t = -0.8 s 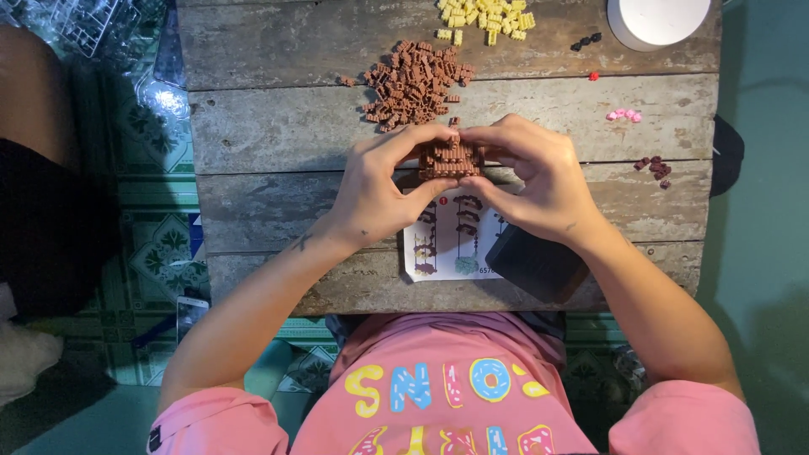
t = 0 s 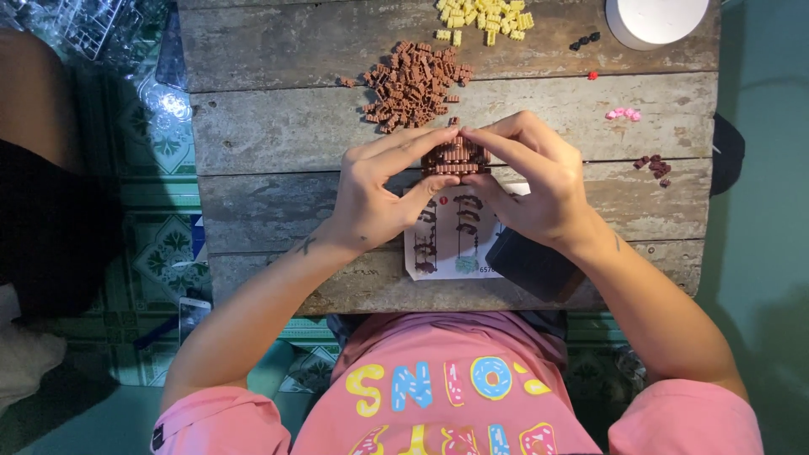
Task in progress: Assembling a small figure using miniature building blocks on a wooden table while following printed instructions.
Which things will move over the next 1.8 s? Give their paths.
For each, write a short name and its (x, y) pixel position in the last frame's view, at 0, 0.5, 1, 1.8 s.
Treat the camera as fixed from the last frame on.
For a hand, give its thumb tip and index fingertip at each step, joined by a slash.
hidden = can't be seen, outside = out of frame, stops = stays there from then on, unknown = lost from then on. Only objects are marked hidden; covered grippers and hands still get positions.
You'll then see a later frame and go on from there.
right hand: (467, 169)/(466, 129) (465, 174)/(463, 117) (465, 165)/(463, 122) (470, 168)/(459, 114)

